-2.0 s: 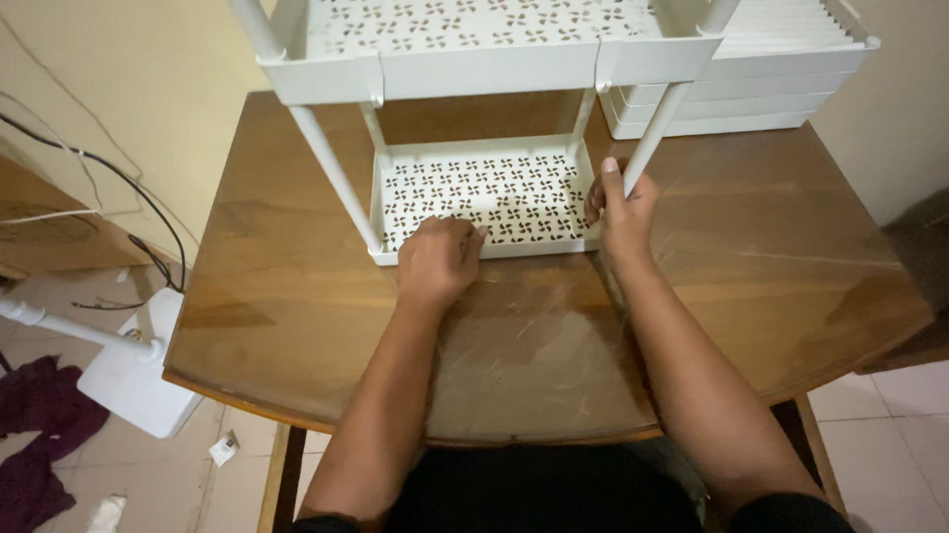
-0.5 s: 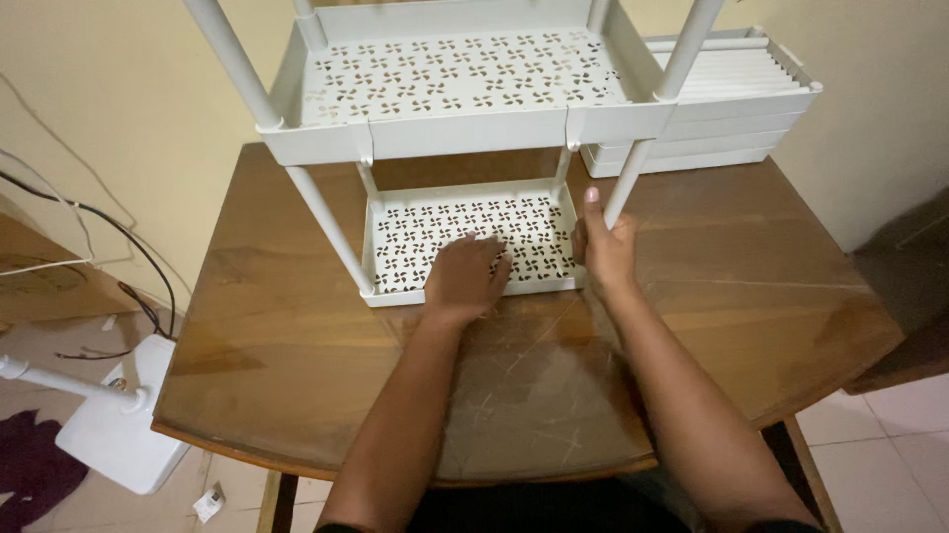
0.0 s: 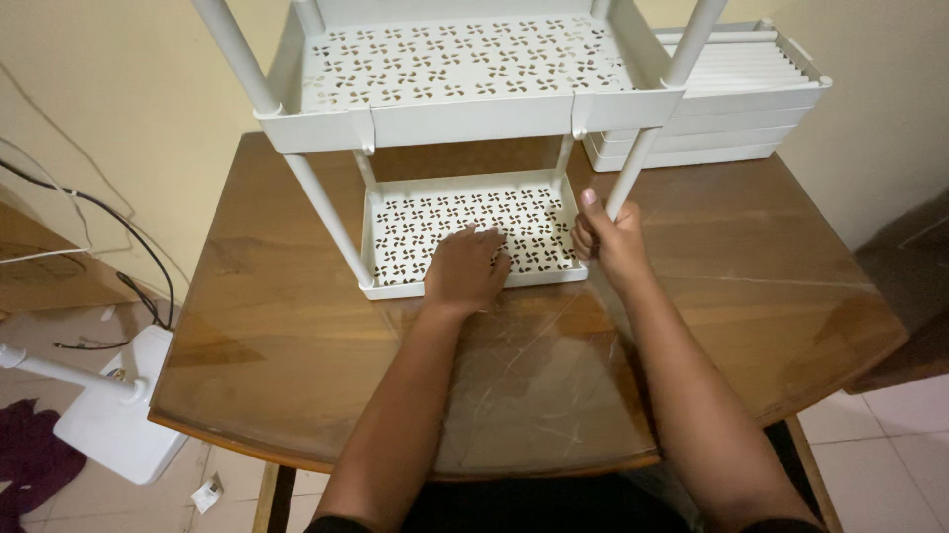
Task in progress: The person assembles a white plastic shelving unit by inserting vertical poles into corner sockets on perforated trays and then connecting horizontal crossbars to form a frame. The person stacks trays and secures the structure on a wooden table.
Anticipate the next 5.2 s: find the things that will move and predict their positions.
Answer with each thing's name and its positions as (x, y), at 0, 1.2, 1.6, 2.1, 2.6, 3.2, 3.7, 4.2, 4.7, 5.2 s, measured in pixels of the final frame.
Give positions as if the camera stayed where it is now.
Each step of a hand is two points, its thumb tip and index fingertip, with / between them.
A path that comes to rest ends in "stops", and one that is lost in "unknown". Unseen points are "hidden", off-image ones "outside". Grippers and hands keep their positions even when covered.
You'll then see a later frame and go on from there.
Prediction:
white plastic shelving unit: (472, 126) (500, 116) (521, 131) (516, 152) (484, 174) (410, 196) (387, 192) (384, 217) (395, 224) (396, 225)
left hand: (505, 253)/(498, 241) (534, 258)/(540, 245) (486, 257)/(502, 243) (450, 241)/(378, 166) (499, 262)/(426, 212) (414, 280)/(377, 258) (385, 303)/(345, 281) (407, 326)/(373, 307) (438, 325)/(410, 313) (453, 322)/(428, 311)
right hand: (590, 193)/(602, 236) (703, 115)/(687, 153) (718, 79)/(716, 137) (708, 73)/(704, 130) (668, 59)/(683, 107) (587, 82)/(598, 100) (560, 81)/(580, 100) (570, 120)/(584, 128) (601, 143)/(596, 125) (576, 389)/(573, 322)

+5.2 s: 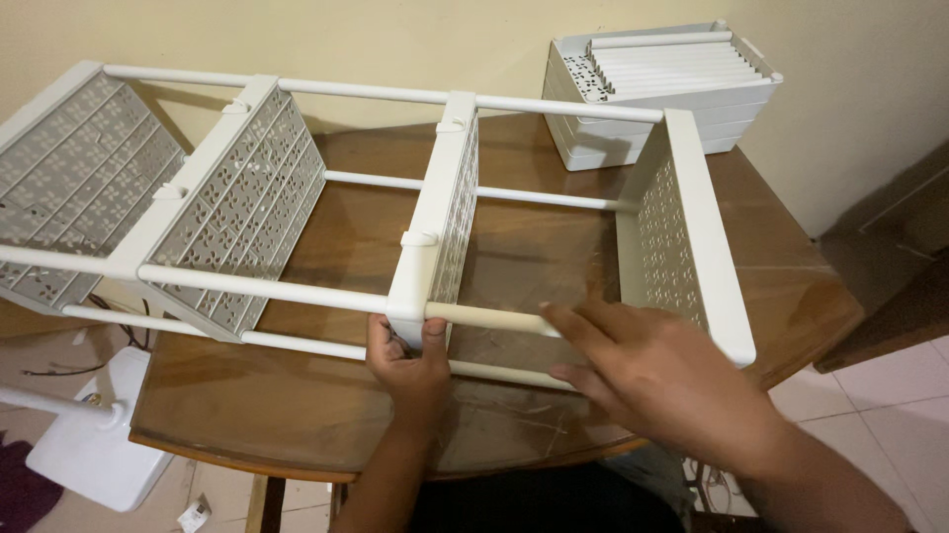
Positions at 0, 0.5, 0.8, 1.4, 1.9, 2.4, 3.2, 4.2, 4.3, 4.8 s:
white plastic shelving unit: (378, 225) (380, 225) (396, 221) (452, 228) (458, 230) (515, 227) (571, 217) (596, 208) (596, 206) (575, 209)
left hand: (439, 317)/(414, 308) (439, 318)/(426, 308) (471, 315)/(454, 302) (417, 307)/(410, 299) (448, 298)/(438, 291) (457, 310)/(457, 290) (418, 308)/(386, 302) (380, 318)/(364, 294) (355, 315)/(349, 286) (328, 317)/(333, 291)
right hand: (557, 375)/(551, 311) (539, 347)/(559, 321) (600, 312)/(641, 313) (760, 239)/(765, 266) (554, 273)/(576, 277) (488, 315)/(503, 291) (580, 294)/(609, 263) (467, 313)/(478, 296) (462, 312)/(481, 301) (339, 333)/(342, 300)

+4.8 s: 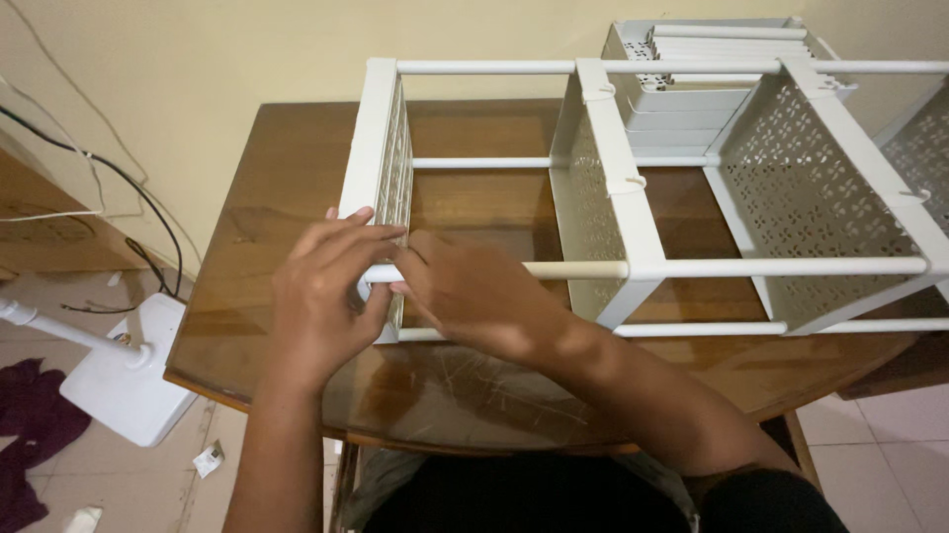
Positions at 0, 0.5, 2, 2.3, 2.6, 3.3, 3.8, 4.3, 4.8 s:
white plastic shelving unit: (667, 192) (652, 196) (619, 196) (614, 196) (616, 199) (622, 197) stops
left hand: (383, 278)/(393, 251) (385, 278)/(388, 255) (368, 279)/(387, 238) (372, 281)/(392, 238) (373, 282)/(394, 238) (369, 284)/(390, 237) (381, 296)/(396, 249) (391, 301)/(401, 251) (385, 296)/(393, 259)
right hand: (398, 296)/(401, 262) (381, 293)/(406, 264) (379, 290)/(391, 266) (378, 287)/(388, 268) (381, 289)/(391, 272) (376, 291)/(394, 275) (365, 292)/(388, 273) (375, 293)/(389, 277) (374, 294)/(390, 280)

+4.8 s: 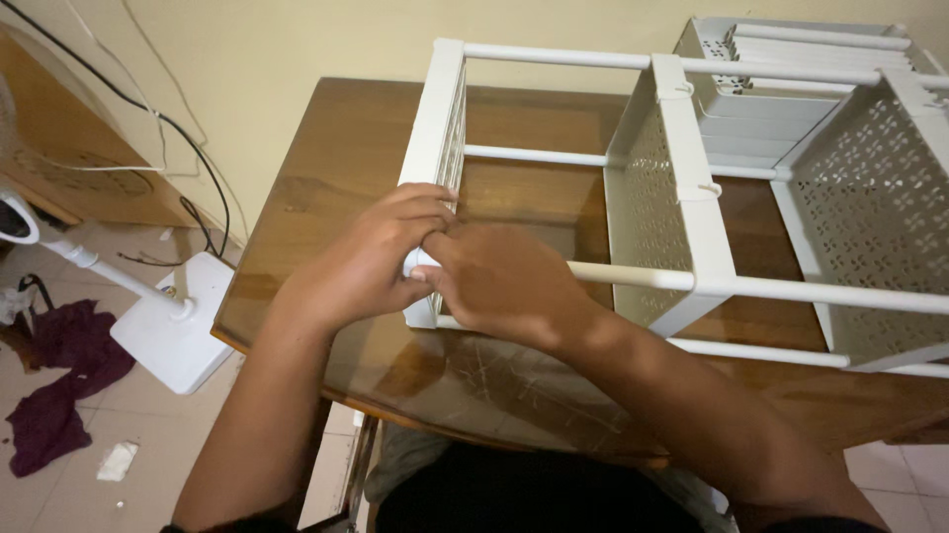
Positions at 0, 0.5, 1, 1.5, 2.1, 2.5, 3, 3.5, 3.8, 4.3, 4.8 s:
white plastic shelving unit: (697, 195) (693, 197) (699, 194) (696, 197) (705, 195) (701, 188) (707, 187) (707, 157) (714, 127) (737, 136) (762, 143)
left hand: (433, 276)/(445, 240) (422, 268)/(445, 231) (431, 278)/(451, 222) (443, 267)/(371, 172) (406, 265)/(392, 218) (390, 163)/(393, 164) (403, 196)/(415, 191) (411, 224)/(400, 202) (430, 231)/(416, 215) (436, 256)/(422, 236) (442, 218)/(394, 172)
right hand: (425, 273)/(439, 261) (422, 275)/(435, 260) (413, 282)/(437, 251) (446, 290)/(455, 252) (501, 281)/(543, 274) (503, 275)/(543, 275) (501, 303)/(534, 293) (494, 308)/(536, 300) (516, 299)/(536, 288) (533, 228)/(550, 219) (442, 138)/(485, 76)

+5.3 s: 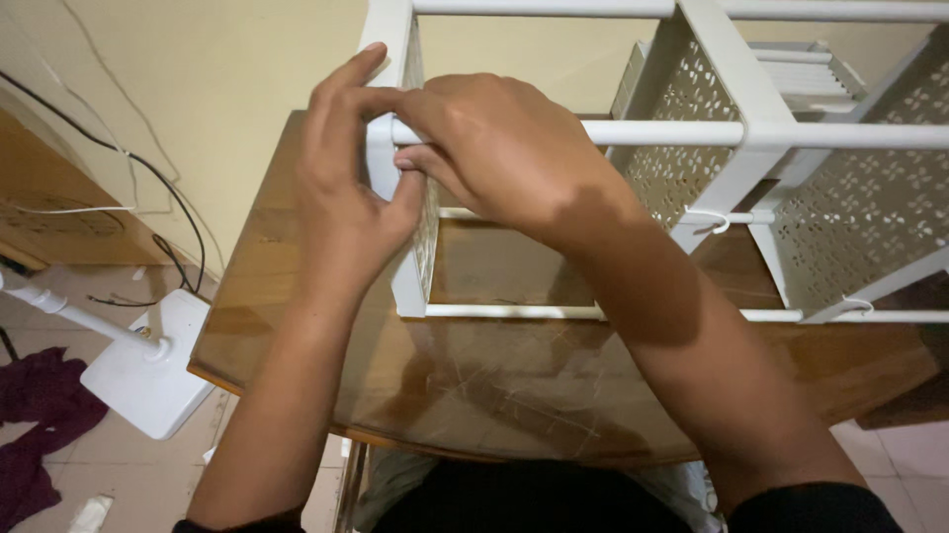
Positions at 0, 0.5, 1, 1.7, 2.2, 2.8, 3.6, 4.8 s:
left hand: (407, 148)/(394, 103) (400, 147)/(398, 94) (389, 155)/(394, 86) (386, 148)/(394, 93) (386, 152)/(395, 99) (384, 154)/(393, 98) (380, 148)/(397, 94) (416, 185)/(406, 183)
right hand: (400, 156)/(392, 104) (398, 154)/(413, 120) (390, 157)/(396, 112) (387, 158)/(388, 111) (385, 161)/(409, 124) (382, 161)/(392, 113) (381, 158)/(403, 111) (478, 186)/(542, 171)

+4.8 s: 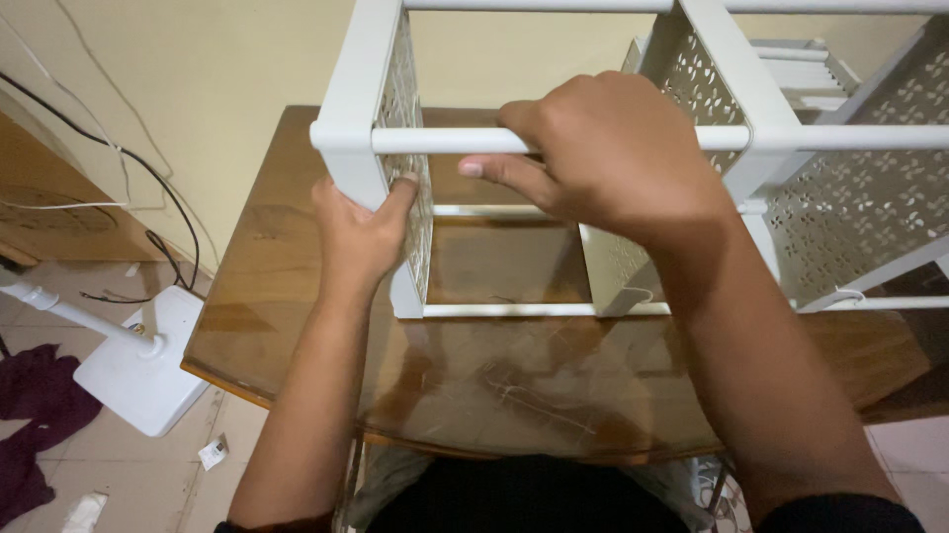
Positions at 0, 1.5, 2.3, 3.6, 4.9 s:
white plastic shelving unit: (704, 155) (686, 195) (681, 214) (673, 213) (670, 209)
left hand: (410, 176)/(400, 174) (369, 291)/(394, 263) (410, 260)/(396, 242) (429, 296)/(431, 237) (414, 287)/(432, 253)
right hand: (471, 177)/(536, 162) (482, 314)/(514, 302) (483, 346)/(491, 325) (423, 287)/(437, 267) (419, 290)/(444, 275)

